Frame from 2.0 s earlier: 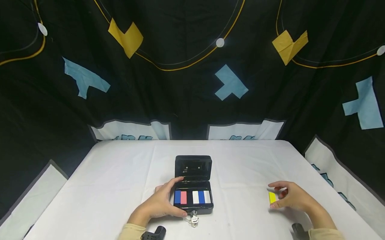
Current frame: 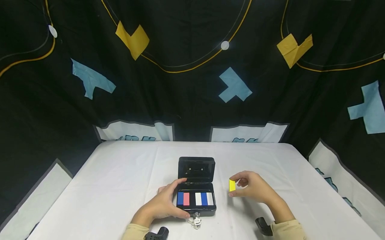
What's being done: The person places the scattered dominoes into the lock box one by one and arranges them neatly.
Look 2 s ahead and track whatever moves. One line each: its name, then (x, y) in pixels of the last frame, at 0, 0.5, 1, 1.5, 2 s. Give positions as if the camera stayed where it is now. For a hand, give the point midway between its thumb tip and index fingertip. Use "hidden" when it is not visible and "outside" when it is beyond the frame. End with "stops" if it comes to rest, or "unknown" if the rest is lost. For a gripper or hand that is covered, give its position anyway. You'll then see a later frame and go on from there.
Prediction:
yellow domino: (232, 186) (213, 189) (200, 196) (194, 198) (192, 198)
right hand: (225, 187) (204, 191) (193, 198) (187, 201) (185, 201)

